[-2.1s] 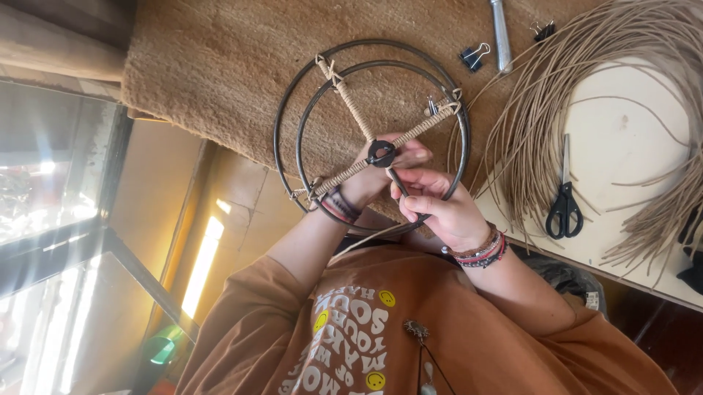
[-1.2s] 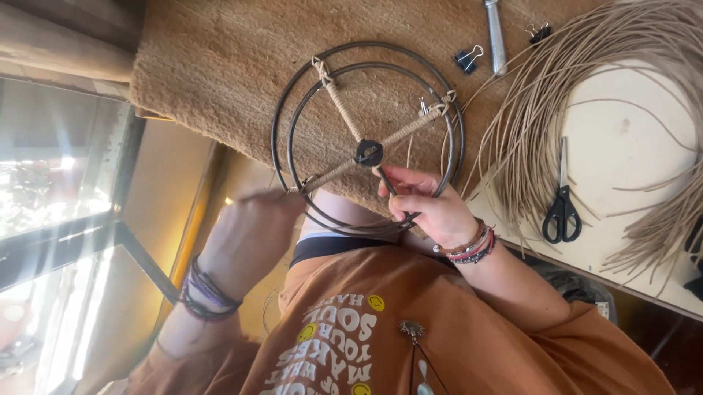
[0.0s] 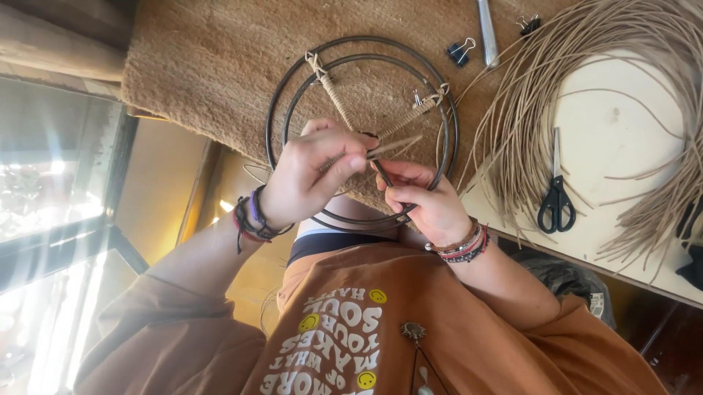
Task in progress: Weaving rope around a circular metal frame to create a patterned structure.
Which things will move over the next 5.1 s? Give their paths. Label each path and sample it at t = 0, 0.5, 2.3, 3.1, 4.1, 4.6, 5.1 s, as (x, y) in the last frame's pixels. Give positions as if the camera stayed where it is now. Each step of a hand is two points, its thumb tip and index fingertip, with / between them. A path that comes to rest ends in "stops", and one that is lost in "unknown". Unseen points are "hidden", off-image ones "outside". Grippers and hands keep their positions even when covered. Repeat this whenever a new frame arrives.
tan rope strand: (395, 146) (389, 173) (451, 188) (413, 128) (415, 158) (382, 168) (398, 187)
left hand: (364, 155)/(367, 168) (368, 193)/(360, 187) (359, 258)/(401, 188) (368, 187)/(414, 185) (366, 163)/(408, 144) (373, 170)/(387, 162) (359, 180)/(366, 174)
right hand: (389, 196)/(379, 164) (391, 196)/(382, 162) (373, 158)/(379, 147) (421, 152)/(406, 156) (439, 150)/(417, 153) (382, 157)/(360, 162) (383, 177)/(382, 197)

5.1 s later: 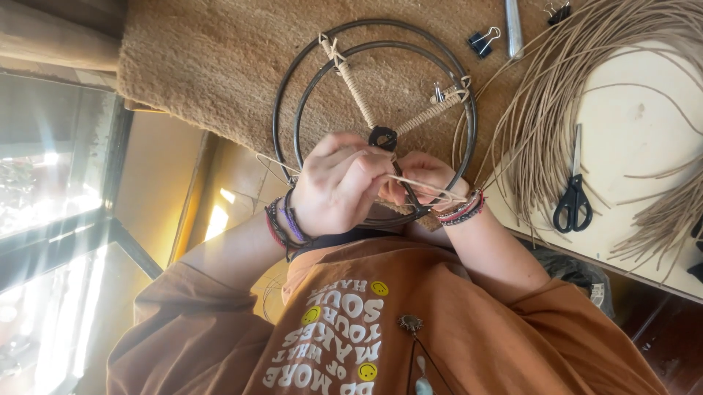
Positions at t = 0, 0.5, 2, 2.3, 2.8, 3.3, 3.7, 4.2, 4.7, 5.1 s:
tan rope strand: (420, 184) (422, 187) (421, 194) (435, 156) (427, 163) (433, 159) (435, 170) (420, 180) (410, 186) (409, 191)
left hand: (385, 181)/(390, 173) (388, 193)/(385, 193) (424, 160)/(429, 144) (435, 156)/(435, 163) (425, 151)/(423, 163) (430, 156)/(410, 167) (437, 171)/(424, 175) (384, 217)/(372, 206) (397, 208)/(384, 201) (396, 226)/(398, 203)
right hand: (399, 171)/(398, 192) (391, 181)/(409, 205) (447, 157)/(425, 143) (481, 141)/(441, 159) (436, 145)/(426, 146) (459, 150)/(448, 157) (451, 165)/(436, 158) (440, 168)/(411, 156) (417, 164)/(400, 160) (410, 142)/(404, 154)

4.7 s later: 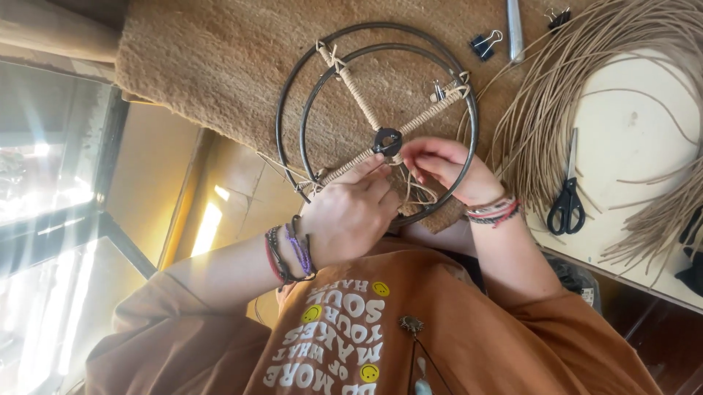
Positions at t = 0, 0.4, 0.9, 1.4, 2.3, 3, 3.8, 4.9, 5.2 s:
tan rope strand: (413, 187) (412, 191) (425, 190) (427, 177) (414, 188) (415, 185) (423, 176) (421, 188) (424, 194)
left hand: (401, 207)/(388, 201) (399, 226)/(401, 202) (415, 178)/(419, 162) (424, 180)/(414, 181) (401, 206)/(397, 193) (400, 203)/(394, 197) (402, 195)/(411, 188) (409, 208)/(403, 203) (395, 201)/(390, 194)
right hand: (420, 165)/(403, 160) (414, 143)/(407, 154) (452, 157)/(427, 144) (457, 151)/(445, 161) (463, 169)/(423, 168) (416, 152)/(403, 162) (485, 139)/(442, 140) (455, 150)/(448, 145) (456, 151)/(451, 146)

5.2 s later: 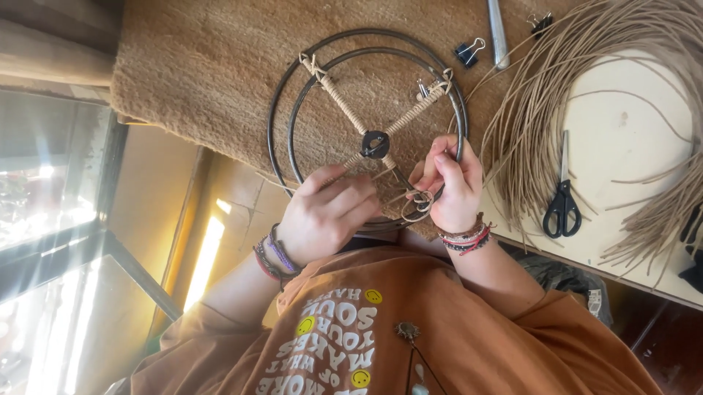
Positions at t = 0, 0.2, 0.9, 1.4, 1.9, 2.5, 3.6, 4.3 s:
tan rope strand: (411, 200) (412, 198) (409, 195) (408, 196) (406, 201) (406, 190) (395, 196) (398, 207)
black binder clip: (468, 53) (468, 53) (474, 46) (394, 156) (388, 169) stops
left hand: (378, 209)/(374, 202) (381, 214)/(378, 208) (369, 200)/(376, 203) (386, 200)/(376, 198) (386, 201)/(376, 198) (343, 172)/(341, 155) (387, 213)/(383, 204) (402, 238)/(375, 212)
right hand: (442, 155)/(437, 151) (441, 155)/(435, 151) (480, 43)/(486, 44) (404, 157)/(407, 152) (402, 165)/(395, 161) (444, 186)/(435, 173) (407, 218)/(417, 208) (418, 214)/(414, 207)

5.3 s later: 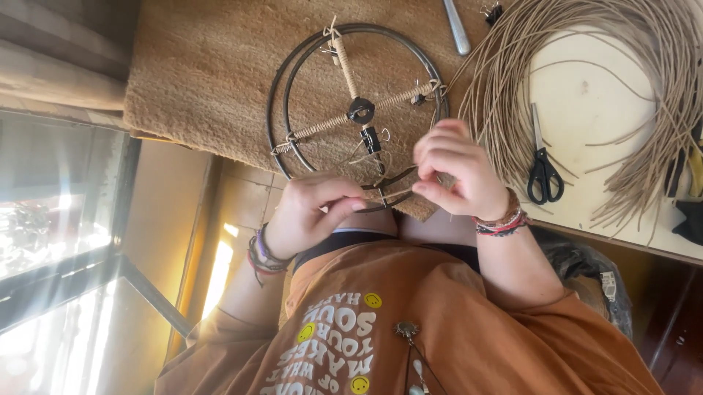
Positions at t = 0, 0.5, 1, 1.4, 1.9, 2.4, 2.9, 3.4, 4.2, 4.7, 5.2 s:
tan rope strand: (390, 187) (391, 178) (415, 172) (329, 177) (331, 177) (389, 197) (384, 200) (381, 206) (385, 177) (374, 173) (368, 155)
left hand: (364, 201)/(367, 200) (333, 197)/(332, 199) (354, 200)/(359, 196) (376, 222)/(386, 189) (365, 216)/(370, 190) (333, 204)/(333, 205) (295, 192)/(295, 200) (267, 184)/(261, 189) (382, 185)/(378, 181) (385, 213)/(389, 183) (349, 160)/(343, 146)
right hand: (414, 183)/(425, 187) (446, 151)/(452, 162) (450, 150)/(475, 166) (395, 193)/(424, 198) (400, 200)/(437, 201) (420, 212)/(445, 206) (454, 211)/(459, 204) (431, 205)/(424, 198) (401, 180)/(400, 176) (388, 198)/(404, 192) (397, 149)/(398, 151)

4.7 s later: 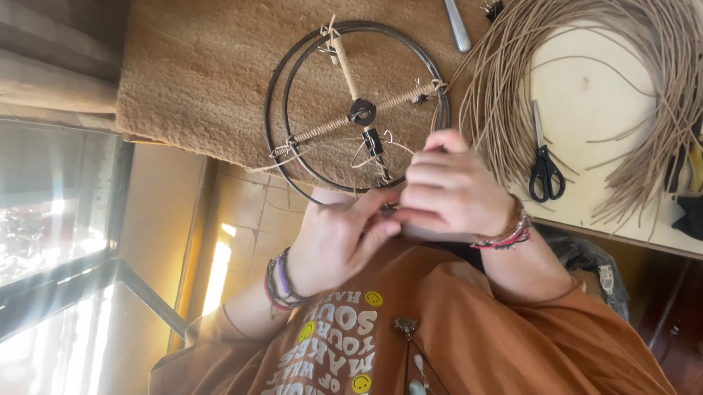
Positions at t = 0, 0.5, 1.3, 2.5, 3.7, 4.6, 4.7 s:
tan rope strand: (379, 181) (372, 162) (403, 243) (372, 198) (375, 212) (391, 188) (390, 185)
left hand: (392, 223)/(395, 192) (354, 168)/(347, 153) (353, 252)/(378, 209) (280, 202)/(275, 194) (315, 208)/(311, 217) (392, 192)/(387, 183) (397, 196)/(392, 181)
right hand: (394, 206)/(410, 199) (401, 155)/(403, 157) (448, 212)/(464, 199) (450, 211)/(463, 204) (429, 234)/(437, 219) (390, 189)/(406, 177) (392, 186)/(406, 177)

